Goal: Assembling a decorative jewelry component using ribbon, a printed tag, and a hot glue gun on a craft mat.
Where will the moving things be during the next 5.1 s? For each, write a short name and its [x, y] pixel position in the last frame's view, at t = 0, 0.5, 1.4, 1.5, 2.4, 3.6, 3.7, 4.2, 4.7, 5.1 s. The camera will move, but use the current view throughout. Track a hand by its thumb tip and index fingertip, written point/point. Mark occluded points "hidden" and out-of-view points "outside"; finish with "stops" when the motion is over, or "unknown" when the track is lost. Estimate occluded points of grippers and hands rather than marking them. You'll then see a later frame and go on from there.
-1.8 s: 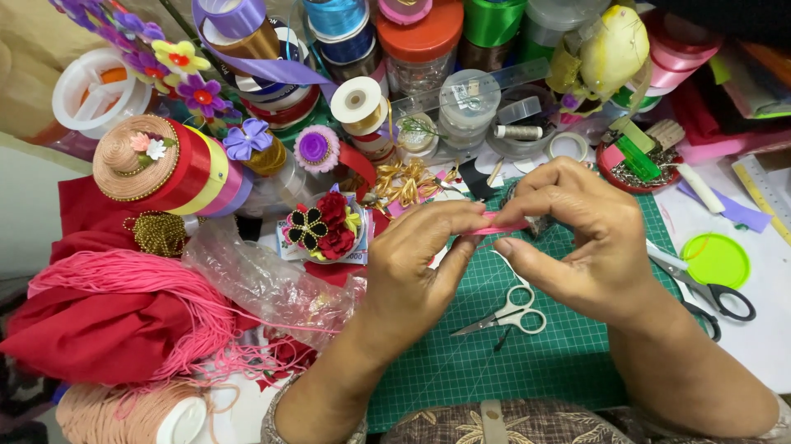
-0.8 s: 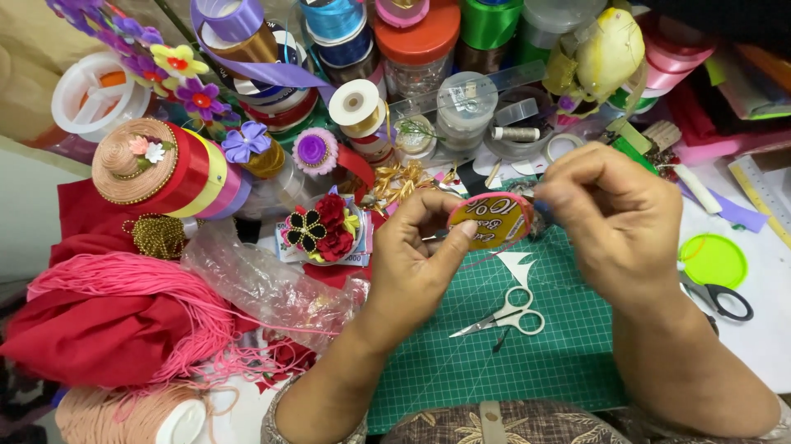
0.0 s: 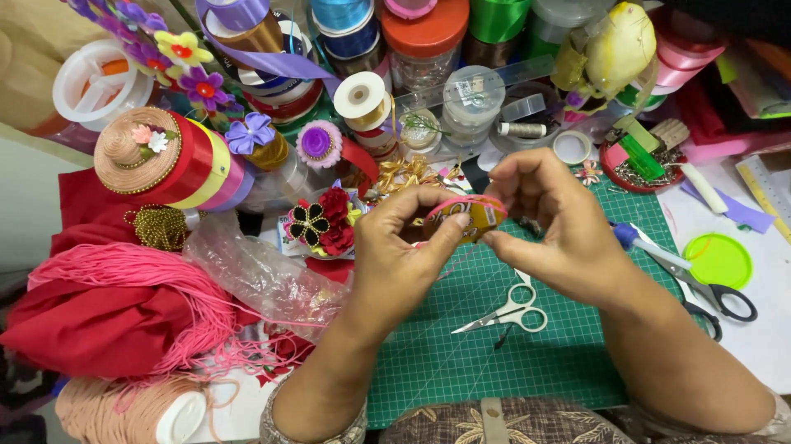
round yellow printed tag: [467, 218] [467, 221] [480, 229] [480, 229] [480, 226] [470, 216] [470, 216] [471, 214] [479, 219] [480, 220]
pink cord strand: [476, 199] [489, 259] [490, 256] [490, 256] [472, 265] [473, 263] [473, 263] [468, 265] [464, 268] [316, 321]
left hand: [463, 218]/[463, 210] [463, 221]/[464, 211] [474, 227]/[471, 217] [473, 226]/[469, 215] [471, 222]/[464, 210] [458, 211]/[450, 193] [458, 210]/[451, 194] [458, 212]/[451, 194] [469, 218]/[459, 199] [471, 219]/[463, 203]
right hand: [486, 236]/[495, 184] [521, 209]/[520, 195] [529, 197]/[526, 186] [526, 200]/[524, 188] [523, 207]/[514, 193] [513, 203]/[513, 196] [512, 202]/[511, 196] [514, 216]/[507, 196] [522, 202]/[516, 201] [521, 199]/[516, 201]

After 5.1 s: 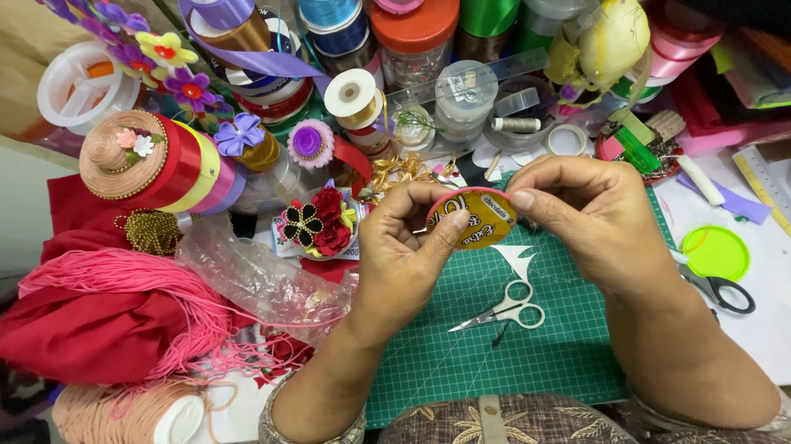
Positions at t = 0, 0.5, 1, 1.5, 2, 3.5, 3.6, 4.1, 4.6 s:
round yellow printed tag: [473, 218] [482, 224] [484, 230] [479, 231] [478, 233] [470, 245] [470, 245] [486, 224] [490, 222]
left hand: [464, 217]/[456, 201] [474, 223]/[466, 211] [482, 229]/[479, 217] [486, 234]/[487, 222] [486, 237]/[486, 226] [489, 244]/[495, 236] [490, 245]/[495, 238] [488, 233]/[486, 228] [485, 235]/[486, 231]
right hand: [514, 196]/[510, 198] [515, 198]/[512, 206] [511, 206]/[510, 211] [504, 213]/[507, 219] [502, 218]/[505, 222] [481, 228]/[504, 236] [483, 229]/[504, 236] [521, 202]/[520, 198] [492, 244]/[495, 229]

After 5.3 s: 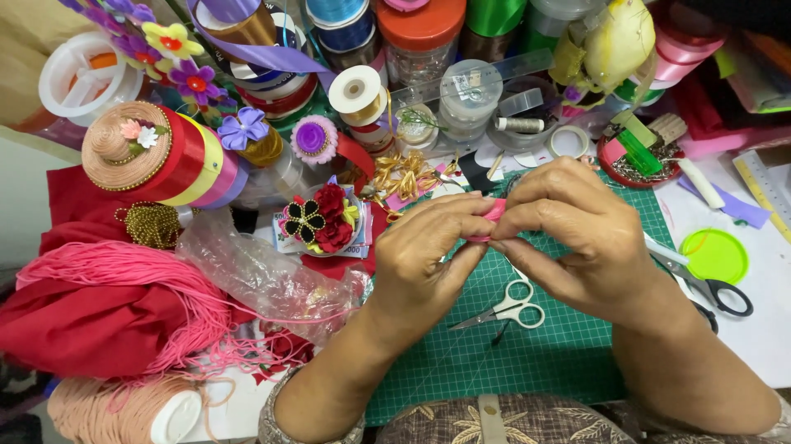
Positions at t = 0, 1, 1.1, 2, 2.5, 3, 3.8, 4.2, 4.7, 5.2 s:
pink cord strand: [309, 322] [489, 260] [488, 259] [472, 266] [308, 323] stops
left hand: [492, 233]/[493, 226] [489, 229]/[489, 217] [493, 233]/[498, 217] [482, 221]/[472, 200] [469, 217]/[459, 168] [484, 225]/[485, 201] [486, 225]/[481, 205] [487, 224]/[482, 205] [488, 223]/[483, 210] [491, 226]/[484, 214]
right hand: [489, 241]/[495, 229] [516, 231]/[523, 220] [514, 229]/[518, 220] [511, 219]/[517, 192] [508, 211]/[517, 193] [502, 219]/[510, 204] [528, 202]/[519, 196] [526, 206]/[510, 197] [504, 208]/[507, 200] [502, 213]/[504, 212]

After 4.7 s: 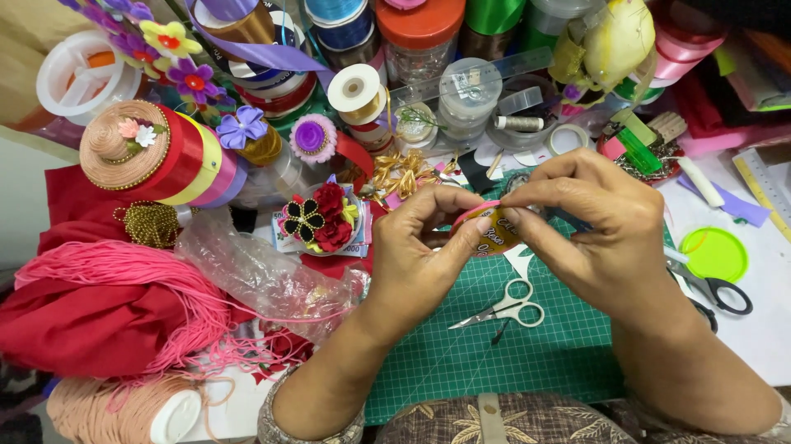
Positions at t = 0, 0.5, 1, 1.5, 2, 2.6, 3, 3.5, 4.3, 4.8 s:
round yellow printed tag: [489, 228] [485, 222] [490, 224] [489, 225] [483, 229] [486, 236] [496, 236] [498, 249] [500, 245] [502, 311]
pink cord strand: [309, 321] [308, 321] [309, 321] [308, 322] [305, 323] [305, 321] [304, 321] [299, 323] [308, 326] [386, 287]
blue hot glue gun: [573, 220] [573, 220] [573, 220] [573, 220] [573, 220] [573, 220] [573, 220] [573, 220] [594, 227] [651, 244]
left hand: [488, 222]/[482, 208] [490, 225]/[484, 212] [491, 227]/[488, 212] [492, 240]/[486, 203] [473, 213]/[473, 209] [477, 218]/[478, 216] [481, 223]/[484, 213] [483, 227]/[484, 226] [468, 233]/[471, 220] [481, 304]/[471, 288]
right hand: [503, 207]/[507, 198] [502, 212]/[504, 211] [501, 213]/[509, 217] [502, 213]/[512, 217] [505, 208]/[496, 202] [490, 219]/[496, 215] [503, 214]/[507, 212] [520, 202]/[514, 191] [596, 270]/[616, 239] [626, 263]/[630, 251]

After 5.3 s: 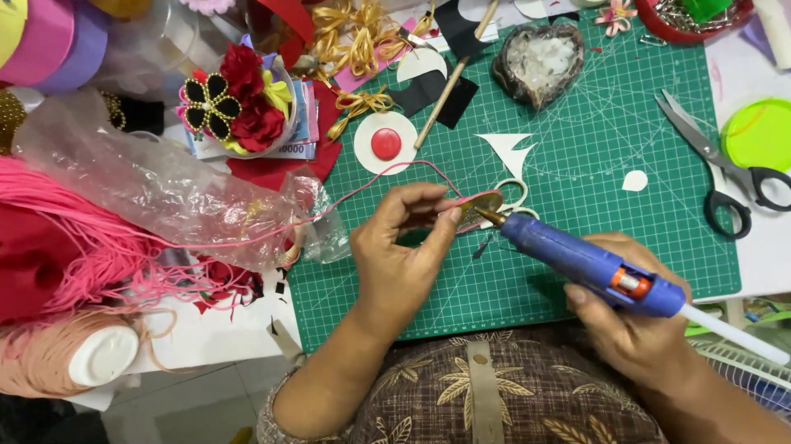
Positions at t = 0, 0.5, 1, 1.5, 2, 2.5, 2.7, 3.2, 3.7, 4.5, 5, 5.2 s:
blue hot glue gun: [591, 265] [581, 257] [573, 258] stops
right hand: [569, 291]/[577, 252] [560, 279]/[570, 250] [554, 280]/[564, 250] [548, 280]/[559, 254] [549, 276]/[560, 255] [549, 276]/[559, 254] [548, 276]/[559, 255] [553, 271]/[563, 251] [551, 272]/[561, 257] stops

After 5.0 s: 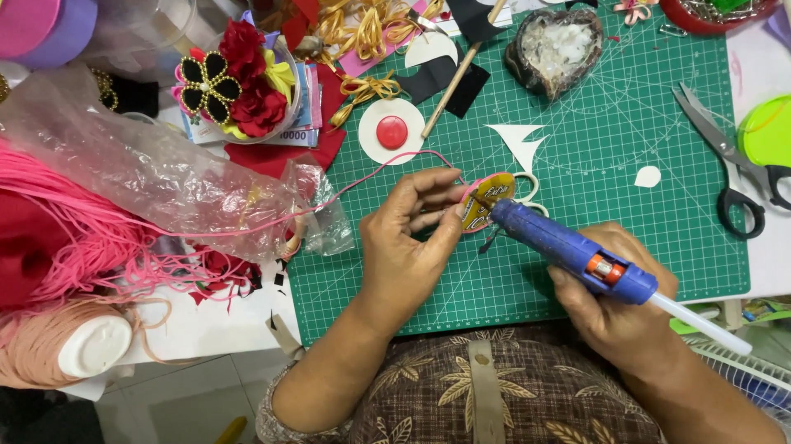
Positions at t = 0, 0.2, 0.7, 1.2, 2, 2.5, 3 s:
blue hot glue gun: [575, 250] [579, 250] [582, 248] [583, 248] [599, 240] [604, 237] [610, 237]
right hand: [554, 270]/[566, 256] [556, 267]/[569, 255] [560, 266]/[574, 253] [561, 264]/[575, 253] [575, 257]/[589, 245] [581, 254]/[598, 245] [585, 253]/[602, 244]

